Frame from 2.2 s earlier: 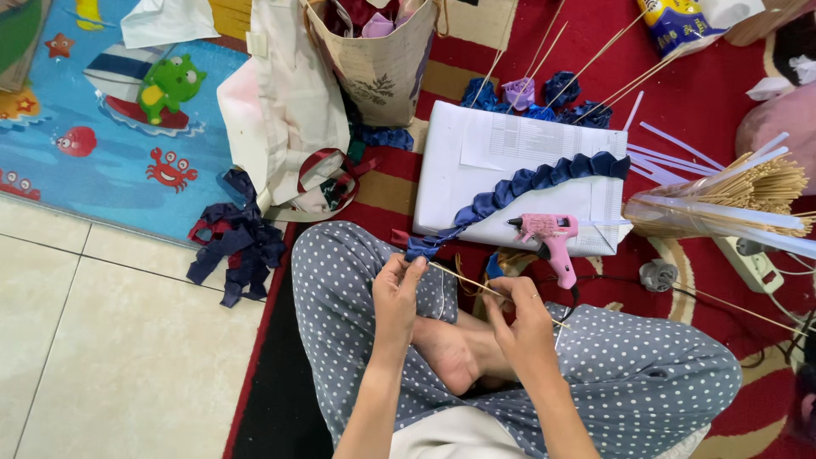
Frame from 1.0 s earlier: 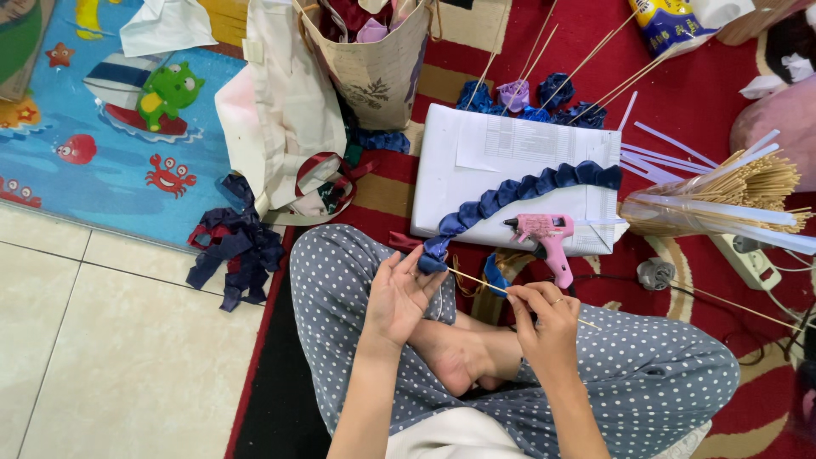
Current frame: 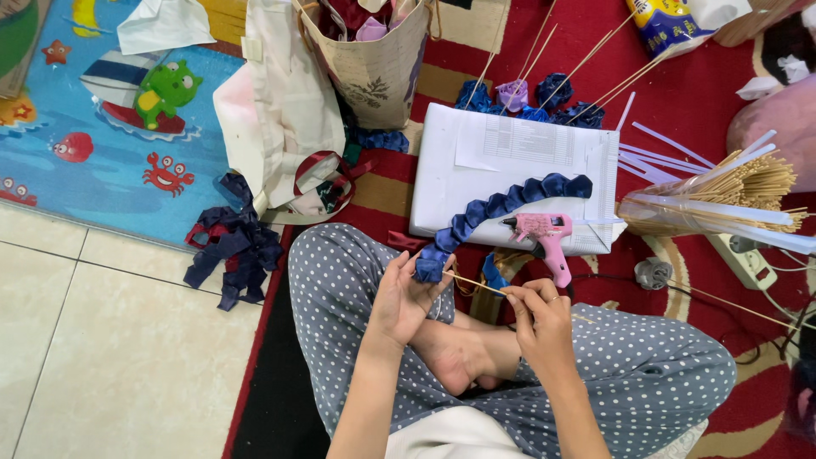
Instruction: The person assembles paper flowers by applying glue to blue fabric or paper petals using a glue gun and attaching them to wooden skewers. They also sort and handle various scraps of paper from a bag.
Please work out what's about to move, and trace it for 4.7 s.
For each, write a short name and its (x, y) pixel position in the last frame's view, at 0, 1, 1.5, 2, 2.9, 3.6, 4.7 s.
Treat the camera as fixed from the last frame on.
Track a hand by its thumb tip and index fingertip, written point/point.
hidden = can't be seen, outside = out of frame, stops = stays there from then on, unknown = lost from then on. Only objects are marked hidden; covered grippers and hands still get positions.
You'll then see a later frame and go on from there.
pink hot glue gun: (544, 233) (544, 233) (543, 234) (480, 276) (494, 265) (486, 275) (519, 244)
left hand: (411, 251)/(439, 248) (430, 262)/(430, 251) (421, 264)/(421, 253) (425, 267)/(423, 252) (424, 267)/(423, 254) (422, 264)/(422, 253) (422, 261)/(422, 256)
right hand: (514, 299)/(502, 291) (520, 283)/(522, 271) (537, 261)/(548, 254) (481, 315)/(473, 298) (490, 305)/(489, 296) (483, 310)/(478, 297) (507, 278)/(511, 272)

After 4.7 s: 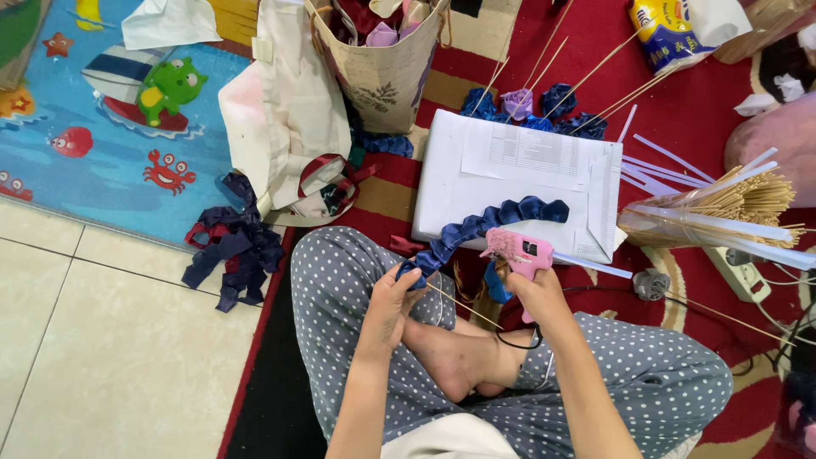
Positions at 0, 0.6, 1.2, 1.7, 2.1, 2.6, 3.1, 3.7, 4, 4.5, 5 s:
blue ribbon flower on a wooden skewer: (422, 264) (421, 264) (420, 263) (422, 262) (423, 262) (423, 263) (421, 263) (415, 260) (394, 259) (398, 258) (411, 284)
pink hot glue gun: (522, 252) (531, 250) (580, 241) (584, 243) (594, 246) (598, 252) (616, 225) (603, 216) stops
left hand: (425, 267)/(425, 262) (423, 268)/(423, 260) (423, 268)/(423, 260) (424, 266)/(422, 260) (425, 265)/(424, 261) (424, 266)/(424, 257) (418, 266)/(423, 257) (410, 264)/(414, 260) (390, 260)/(396, 252) (392, 258)/(402, 253) (394, 258)/(434, 259)
right hand: (508, 286)/(512, 280) (518, 286)/(517, 280) (556, 269)/(561, 263) (558, 270)/(562, 258) (570, 272)/(572, 264) (573, 275)/(577, 268) (594, 244)/(611, 238) (491, 314)/(494, 286) (481, 307)/(479, 291) (491, 305)/(481, 298) (523, 312)/(515, 308)

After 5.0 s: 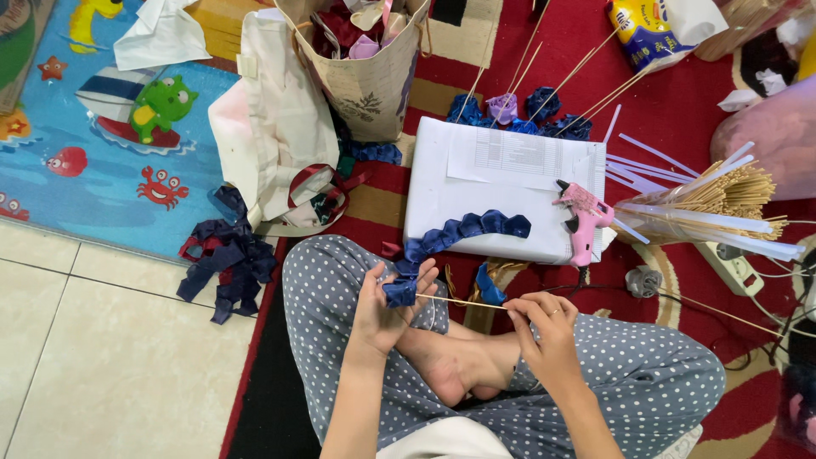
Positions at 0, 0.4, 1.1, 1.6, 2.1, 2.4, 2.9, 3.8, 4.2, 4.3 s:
blue ribbon flower on a wooden skewer: (402, 288) (415, 290) (422, 302) (430, 294) (426, 302) (429, 296) (432, 289) (430, 309) (428, 320) (429, 317)
left hand: (384, 263)/(424, 263) (398, 264)/(431, 264) (411, 269)/(445, 271) (418, 270)/(449, 273) stops
right hand: (513, 312)/(504, 308) (530, 316)/(521, 312) (539, 316)/(526, 315) (543, 316)/(532, 308) (541, 319)/(528, 320) (539, 318)/(527, 316) (538, 317)/(526, 317) (539, 328)/(535, 329) stops

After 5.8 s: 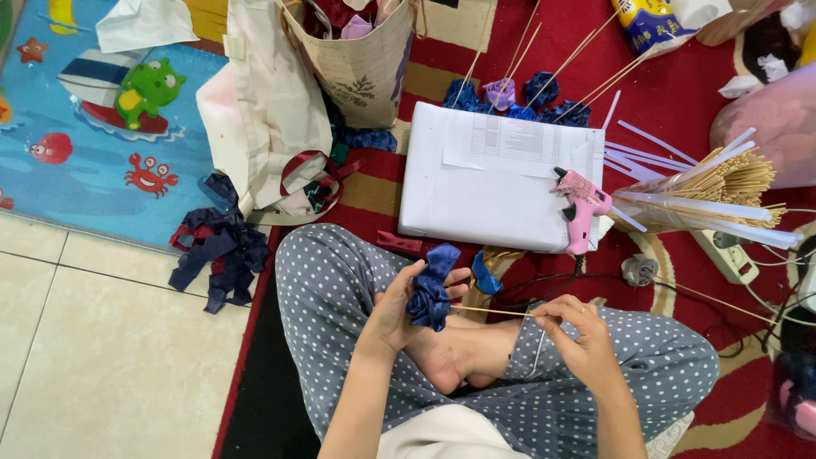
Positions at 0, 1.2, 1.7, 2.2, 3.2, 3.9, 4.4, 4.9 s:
blue ribbon flower on a wooden skewer: (430, 301) (437, 297) (441, 295) stops
left hand: (424, 261)/(457, 262) (431, 264)/(465, 281) (430, 267)/(467, 274) (429, 261)/(474, 269) (425, 257)/(464, 264) (432, 265)/(461, 280) (431, 263)/(464, 271) (436, 277)/(458, 270)
right hand: (538, 320)/(532, 318) (543, 316)/(537, 315) (544, 315)/(538, 314) (543, 314)/(534, 316) (549, 310)/(535, 311) (548, 310)/(535, 310) (546, 310)/(533, 312) (540, 304)/(532, 293)

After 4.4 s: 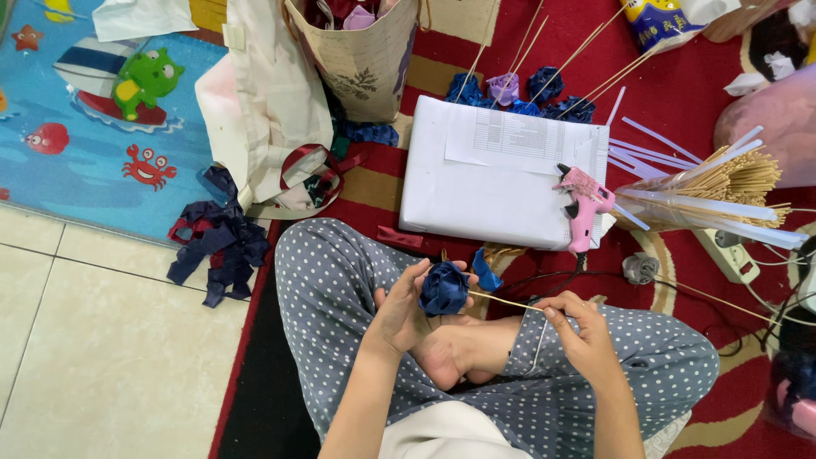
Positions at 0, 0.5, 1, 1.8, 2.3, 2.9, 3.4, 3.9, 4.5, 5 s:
blue ribbon flower on a wooden skewer: (444, 289) (441, 288) (454, 293) (457, 317) (455, 354) (502, 433) (524, 376) (510, 316) (501, 304) (476, 292)
left hand: (431, 260)/(465, 268) (436, 274)/(458, 267) (454, 283)/(470, 274) (460, 313)/(476, 294) (461, 357)/(480, 323) outside/(537, 409) (549, 395)/(559, 346) (527, 316)/(531, 287) (513, 301)/(521, 279) (480, 279)/(492, 264)
right hand: (546, 308)/(533, 310) (540, 302)/(532, 291) (482, 307)/(484, 300) (490, 332)/(489, 334) (502, 370)/(500, 370) (536, 440)/(546, 426) (586, 387)/(583, 391) (547, 330)/(547, 330) (564, 312)/(560, 318) (705, 306)/(709, 310)

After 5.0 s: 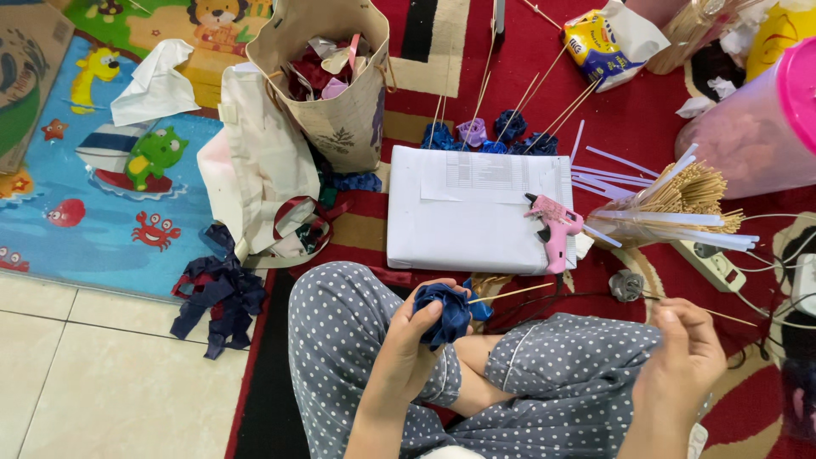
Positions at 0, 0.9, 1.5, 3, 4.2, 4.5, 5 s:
blue ribbon flower on a wooden skewer: (442, 314) (466, 322) (455, 313) (455, 315) (454, 318) (461, 321) (464, 324)
left hand: (442, 301)/(458, 287) (469, 314)/(481, 297) (455, 301)/(470, 288) (459, 306)/(470, 290) (458, 309)/(469, 294) (468, 313)/(475, 294) (473, 318)/(479, 302)
right hand: (663, 309)/(667, 313) (491, 329)/(485, 329) (638, 293)/(638, 297) (567, 316)/(563, 312) (594, 305)/(592, 304) (511, 331)/(508, 320) (493, 326)/(493, 317)

